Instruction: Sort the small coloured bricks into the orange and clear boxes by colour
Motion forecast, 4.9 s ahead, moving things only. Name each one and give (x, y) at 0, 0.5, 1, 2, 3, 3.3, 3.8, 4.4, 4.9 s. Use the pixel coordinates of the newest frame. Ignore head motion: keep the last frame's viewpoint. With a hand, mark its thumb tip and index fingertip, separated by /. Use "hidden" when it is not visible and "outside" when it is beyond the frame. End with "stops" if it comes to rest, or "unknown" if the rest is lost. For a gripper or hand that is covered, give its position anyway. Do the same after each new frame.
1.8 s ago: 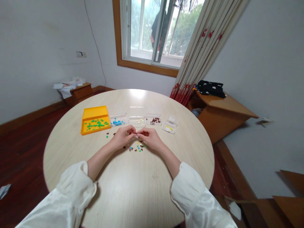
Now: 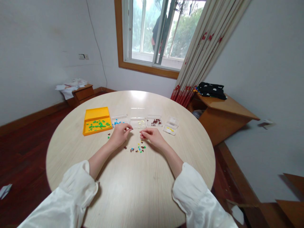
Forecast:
small brown brick: (131, 129) (139, 135) (153, 127) hidden hidden hidden hidden hidden hidden
small brown brick: hidden hidden hidden (125, 137) (138, 135) (138, 134) (146, 129) hidden hidden
left hand: (131, 129)/(133, 130) (136, 134)/(137, 135) (136, 133)/(135, 134) (124, 136)/(126, 137) (139, 134)/(137, 138) (138, 134)/(137, 139) (137, 132)/(135, 138) (132, 126)/(128, 134) (131, 130)/(124, 134)
right hand: (140, 133)/(140, 133) (138, 134)/(140, 138) (153, 122)/(152, 124) (155, 122)/(154, 122) (137, 139)/(137, 133) (137, 137)/(137, 135) (145, 126)/(146, 129) (153, 124)/(152, 122) (143, 144)/(142, 143)

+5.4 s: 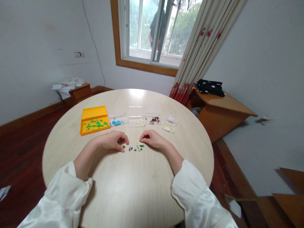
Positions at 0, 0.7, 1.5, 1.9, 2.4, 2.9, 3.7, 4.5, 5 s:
small brown brick: (141, 141) (140, 139) (144, 127) (143, 131) (150, 123) hidden hidden hidden hidden
small brown brick: (123, 147) (129, 129) (129, 126) (129, 126) (128, 127) (129, 129) (133, 133) hidden hidden
left hand: (125, 151)/(128, 146) (131, 128)/(130, 130) (130, 127)/(129, 126) (131, 128)/(129, 128) (129, 127)/(127, 130) (131, 129)/(129, 128) (133, 133)/(132, 133) (119, 120)/(117, 127) (115, 135)/(114, 135)
right hand: (140, 141)/(140, 143) (140, 139)/(140, 142) (145, 130)/(142, 128) (141, 131)/(144, 132) (149, 123)/(149, 121) (156, 119)/(158, 113) (136, 137)/(132, 133) (156, 118)/(156, 114) (155, 118)/(156, 113)

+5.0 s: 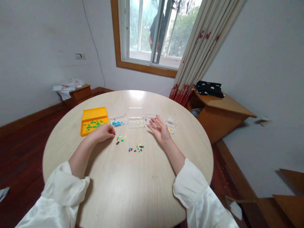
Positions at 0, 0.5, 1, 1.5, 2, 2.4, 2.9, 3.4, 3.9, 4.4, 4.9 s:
small brown brick: (114, 135) (129, 130) (133, 133) hidden hidden hidden hidden hidden hidden hidden hidden
small brown brick: (118, 143) (118, 143) (118, 143) (118, 143) (118, 143) (118, 143) (130, 131) (135, 135) hidden hidden hidden
left hand: (115, 135)/(114, 135) (130, 129)/(128, 134) (135, 133)/(132, 137) (130, 124)/(123, 132) (124, 136)/(121, 137) (120, 143)/(117, 143) (132, 132)/(129, 132) (134, 135)/(131, 135) (132, 129)/(128, 134) (131, 129)/(128, 135) (132, 153)/(133, 148)
right hand: (155, 119)/(156, 114) (142, 130)/(139, 129) (140, 135)/(134, 134) (157, 119)/(156, 116) (158, 118)/(158, 116) (158, 118)/(157, 116) (143, 129)/(137, 128) (140, 133)/(133, 134) (153, 120)/(150, 118) (158, 118)/(156, 116) (142, 142)/(141, 139)

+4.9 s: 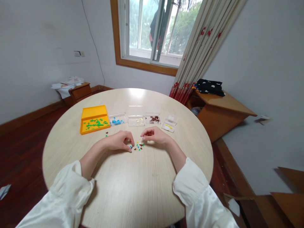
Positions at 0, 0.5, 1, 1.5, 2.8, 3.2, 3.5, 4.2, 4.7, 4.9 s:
small brown brick: (129, 149) (130, 148) (132, 145) (132, 142) (132, 134) (134, 133) (135, 134) (153, 123) hidden hidden
small brown brick: (141, 145) (141, 146) (141, 143) (142, 137) (152, 120) hidden hidden hidden hidden hidden
left hand: (132, 152)/(133, 148) (131, 149)/(132, 149) (132, 147)/(133, 147) (133, 145)/(132, 145) (131, 134)/(132, 135) (133, 132)/(133, 134) (135, 133)/(134, 135) (133, 128)/(128, 136) (131, 127)/(125, 135) (131, 133)/(126, 138)
right hand: (141, 141)/(141, 139) (141, 149)/(141, 147) (142, 146)/(141, 147) (142, 138)/(143, 138) (154, 121)/(155, 116) (134, 137)/(133, 133) (135, 135)/(135, 135) (153, 120)/(153, 122) (148, 123)/(148, 123) (143, 142)/(143, 139)

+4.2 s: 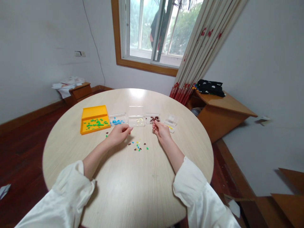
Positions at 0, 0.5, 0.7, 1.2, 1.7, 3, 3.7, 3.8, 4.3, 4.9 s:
small brown brick: (129, 144) (129, 144) (129, 144) (131, 144) (132, 137) (133, 134) (132, 134) (132, 134) (131, 132) (134, 132)
small brown brick: (145, 144) (145, 144) (145, 144) (145, 144) (145, 142) (146, 129) (152, 120) hidden hidden hidden
left hand: (133, 128)/(128, 135) (131, 127)/(125, 135) (132, 133)/(127, 137) (134, 146)/(131, 144) (133, 137)/(132, 138) (134, 134)/(133, 138) (134, 133)/(128, 140) (133, 133)/(127, 140) (131, 131)/(132, 133) (132, 132)/(133, 133)
right hand: (153, 120)/(154, 122) (148, 123)/(149, 122) (143, 141)/(143, 139) (145, 147)/(144, 146) (145, 145)/(144, 145) (146, 131)/(146, 128) (155, 121)/(156, 117) (157, 120)/(158, 116) (156, 121)/(157, 115) (133, 136)/(135, 136)

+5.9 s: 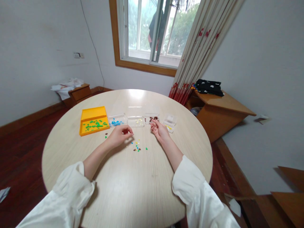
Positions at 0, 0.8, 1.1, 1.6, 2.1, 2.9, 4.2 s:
small brown brick: (106, 134) (107, 134) (107, 134) (129, 128) (134, 132) hidden hidden
left hand: (133, 134)/(131, 135) (110, 132)/(107, 134) (107, 135)/(107, 135) (132, 128)/(130, 130) (135, 132)/(133, 134) (127, 123)/(122, 129) (124, 136)/(124, 134)
right hand: (153, 119)/(153, 120) (150, 122)/(146, 122) (149, 122)/(146, 122) (141, 128)/(140, 126) (135, 136)/(133, 131) (137, 141)/(138, 139) (137, 136)/(133, 134)

